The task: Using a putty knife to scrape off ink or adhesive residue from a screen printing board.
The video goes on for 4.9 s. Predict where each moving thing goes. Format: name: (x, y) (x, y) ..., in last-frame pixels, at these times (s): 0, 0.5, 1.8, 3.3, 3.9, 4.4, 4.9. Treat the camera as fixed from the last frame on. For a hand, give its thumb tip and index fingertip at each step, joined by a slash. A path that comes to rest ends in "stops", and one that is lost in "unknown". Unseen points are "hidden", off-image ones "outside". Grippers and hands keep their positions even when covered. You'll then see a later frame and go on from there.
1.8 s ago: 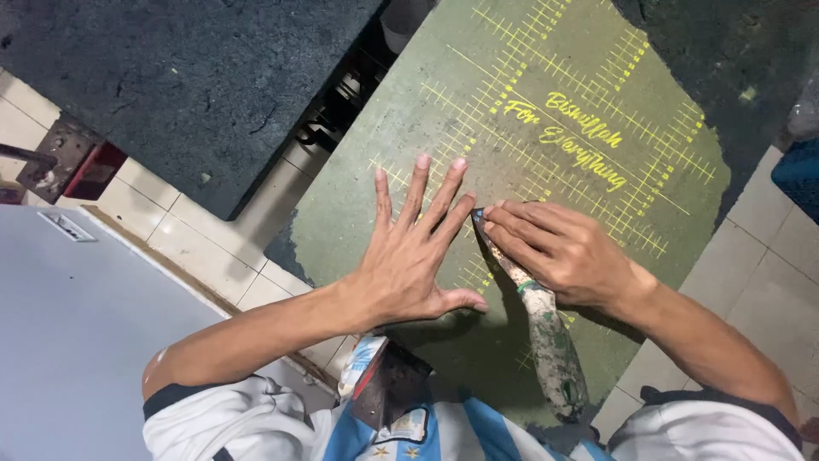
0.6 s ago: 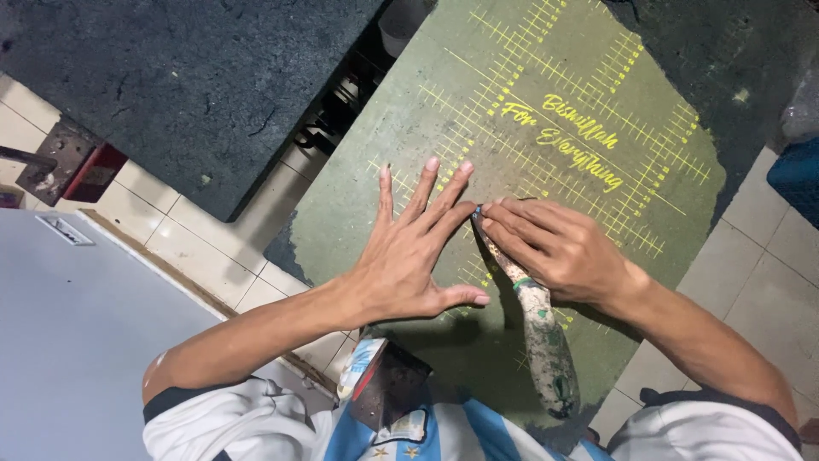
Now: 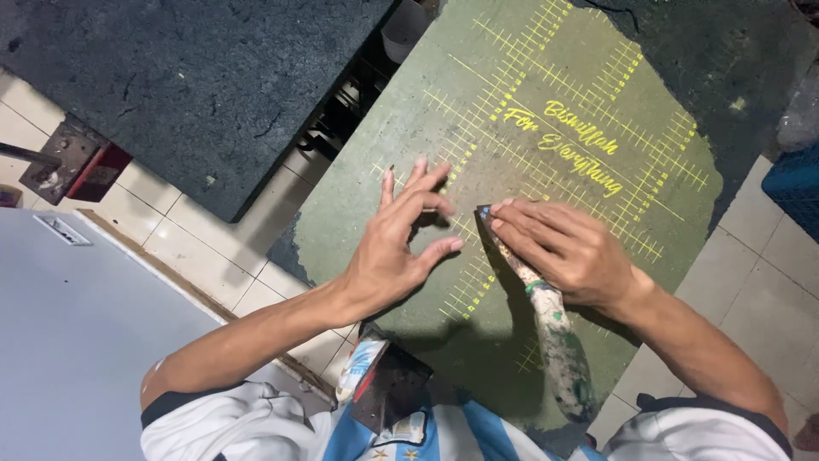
paint-stained putty knife: (544, 301) (562, 296) (559, 76) (587, 74) (584, 78) (580, 72) (575, 68)
left hand: (465, 244)/(452, 218) (482, 186)/(494, 177) (510, 0)/outside (569, 92)/outside (568, 89)/outside (559, 90)/outside (555, 88)/outside
right hand: (505, 246)/(494, 229) (518, 239)/(502, 220) (554, 28)/(556, 16) (578, 40)/(582, 15) (566, 43)/(578, 16) (573, 31)/(574, 12) (575, 31)/(572, 4)

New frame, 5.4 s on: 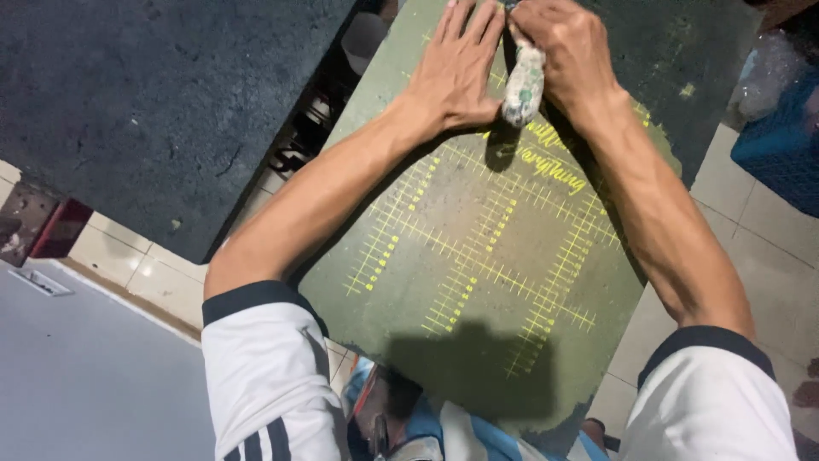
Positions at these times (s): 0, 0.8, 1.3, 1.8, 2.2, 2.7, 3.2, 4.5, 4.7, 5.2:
paint-stained putty knife: (525, 72) (532, 78) (525, 62) (528, 64) (526, 66) (518, 61) (518, 66) (515, 49) (514, 57) (518, 51)
left hand: (525, 96)/(502, 6) (518, 98)/(501, 10) (524, 94)/(501, 13) (499, 107)/(501, 20) (495, 107)/(500, 18) (519, 108)/(501, 22) (485, 104)/(493, 29) (535, 110)/(493, 24) stops
right hand: (514, 22)/(520, 30) (518, 38)/(513, 14) (506, 19)/(502, 6) (517, 24)/(509, 13) (515, 28)/(506, 22) (512, 24)/(503, 15) (500, 25)/(496, 15) (492, 16)/(491, 8) stops

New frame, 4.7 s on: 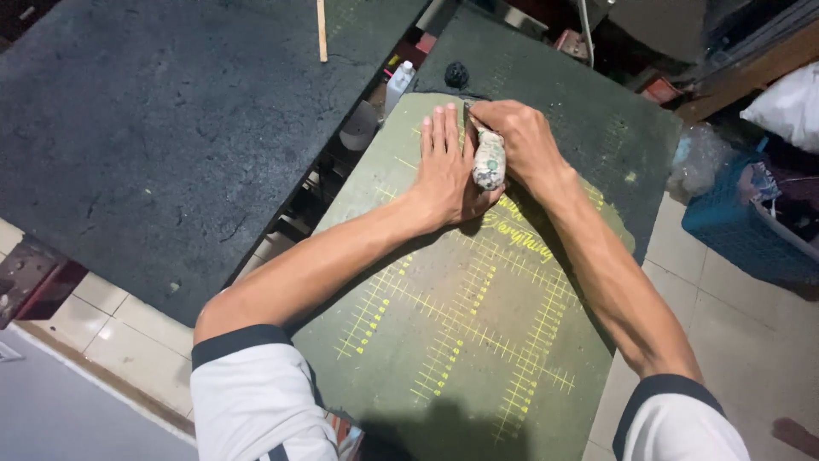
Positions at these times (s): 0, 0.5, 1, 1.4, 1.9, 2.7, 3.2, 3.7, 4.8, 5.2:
paint-stained putty knife: (489, 149) (492, 145) (490, 140) (490, 145) (484, 141) (477, 136) (485, 148) (499, 157) (526, 161) (524, 160)
left hand: (503, 194)/(468, 121) (504, 193)/(468, 123) (507, 190)/(469, 123) (501, 192)/(467, 124) (503, 184)/(467, 114) (503, 184)/(468, 113) (500, 192)/(468, 122) (492, 200)/(471, 124) (507, 196)/(493, 130) (496, 204)/(493, 131)
right hand: (471, 124)/(469, 118) (472, 120)/(468, 115) (469, 115)/(464, 109) (471, 123)/(464, 117) (463, 116)/(461, 110) (472, 110)/(477, 124) (478, 133)/(474, 135) (483, 130)/(478, 126) (511, 136)/(502, 119) (505, 134)/(497, 127)

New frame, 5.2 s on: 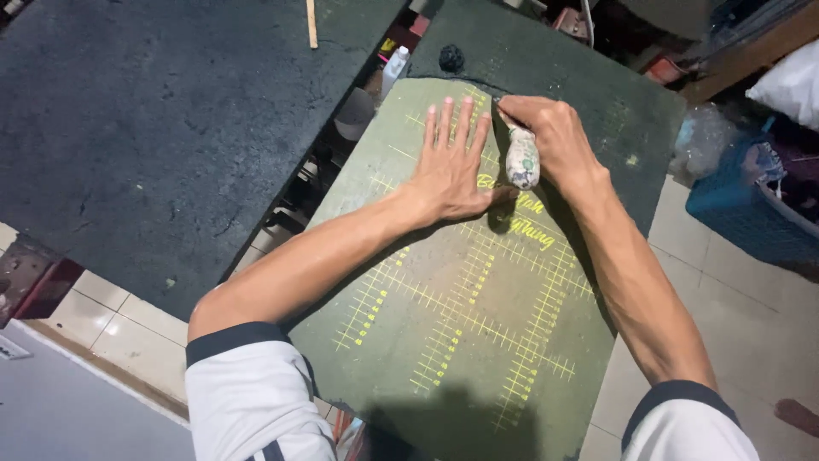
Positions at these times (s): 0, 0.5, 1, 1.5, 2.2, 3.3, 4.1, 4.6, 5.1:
paint-stained putty knife: (520, 145) (522, 147) (515, 144) (522, 139) (510, 133) (519, 141) (528, 126) (506, 134) (504, 134)
left hand: (492, 192)/(487, 116) (496, 193)/(485, 117) (503, 190)/(482, 116) (500, 192)/(483, 117) (512, 194)/(481, 117) (514, 192)/(482, 114) (508, 187)/(480, 118) (508, 175)/(474, 107) (509, 180)/(470, 112)
right hand: (499, 119)/(491, 112) (502, 119)/(490, 109) (498, 116)/(491, 105) (492, 122)/(490, 101) (496, 113)/(491, 103) (492, 118)/(489, 99) (505, 108)/(488, 103) (485, 108)/(477, 100) (484, 110)/(480, 98)

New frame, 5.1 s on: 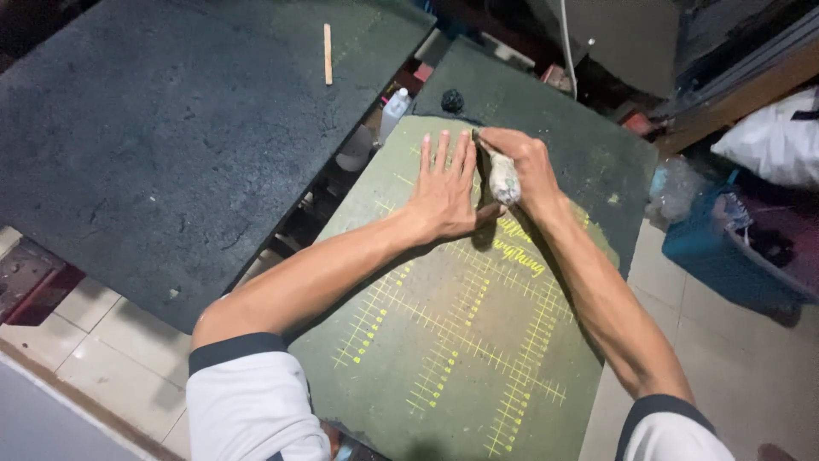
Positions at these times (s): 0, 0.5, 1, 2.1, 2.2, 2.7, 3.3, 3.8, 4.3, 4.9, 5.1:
paint-stained putty knife: (500, 169) (502, 157) (496, 161) (492, 161) (487, 155) (497, 135) (510, 132) (496, 142) (492, 148) (489, 162) (480, 167)
left hand: (505, 210)/(469, 148) (506, 210)/(471, 147) (504, 208)/(470, 147) (506, 206)/(471, 149) (507, 205)/(470, 149) (504, 203)/(471, 147) (497, 198)/(472, 149) (501, 202)/(471, 151) (503, 199)/(473, 148) (482, 192)/(466, 154) (464, 204)/(455, 159)
right hand: (482, 147)/(479, 136) (484, 150)/(475, 135) (482, 150)/(474, 141) (478, 148)/(472, 137) (476, 149)/(471, 140) (486, 138)/(475, 129) (482, 136)/(475, 129) (482, 141)/(464, 133) (476, 135)/(465, 130) (468, 143)/(462, 129) (456, 142)/(448, 128)

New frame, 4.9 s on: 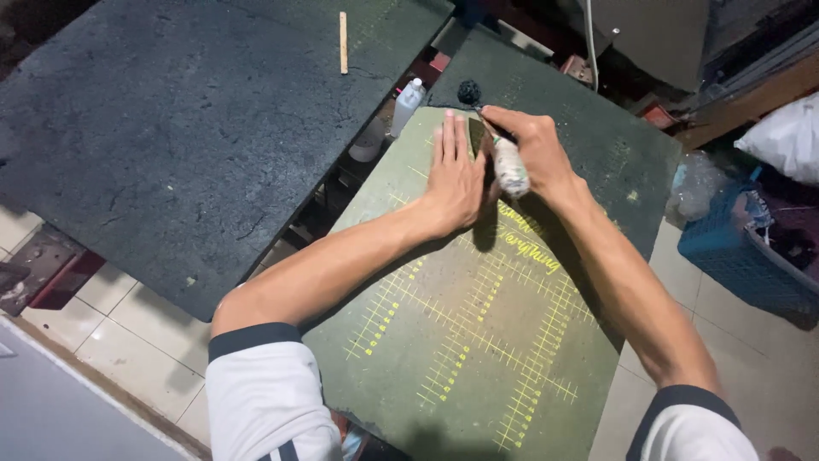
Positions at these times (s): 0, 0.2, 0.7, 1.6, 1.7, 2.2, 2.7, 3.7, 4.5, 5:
paint-stained putty knife: (505, 155) (497, 160) (482, 157) (481, 153) (478, 160) (474, 153) (475, 152) (479, 152) (484, 156) (486, 150)
left hand: (497, 185)/(482, 147) (478, 197)/(470, 151) (494, 199)/(462, 132) (495, 198)/(460, 133) (491, 200)/(459, 131) (494, 199)/(464, 132) stops
right hand: (485, 135)/(479, 121) (473, 134)/(464, 120) (468, 137)/(463, 131) (462, 131)/(458, 130) (462, 131)/(454, 131) (454, 127)/(451, 125) (452, 128)/(454, 131) (458, 133)/(456, 136) (464, 133)/(459, 129) (472, 130)/(467, 123)

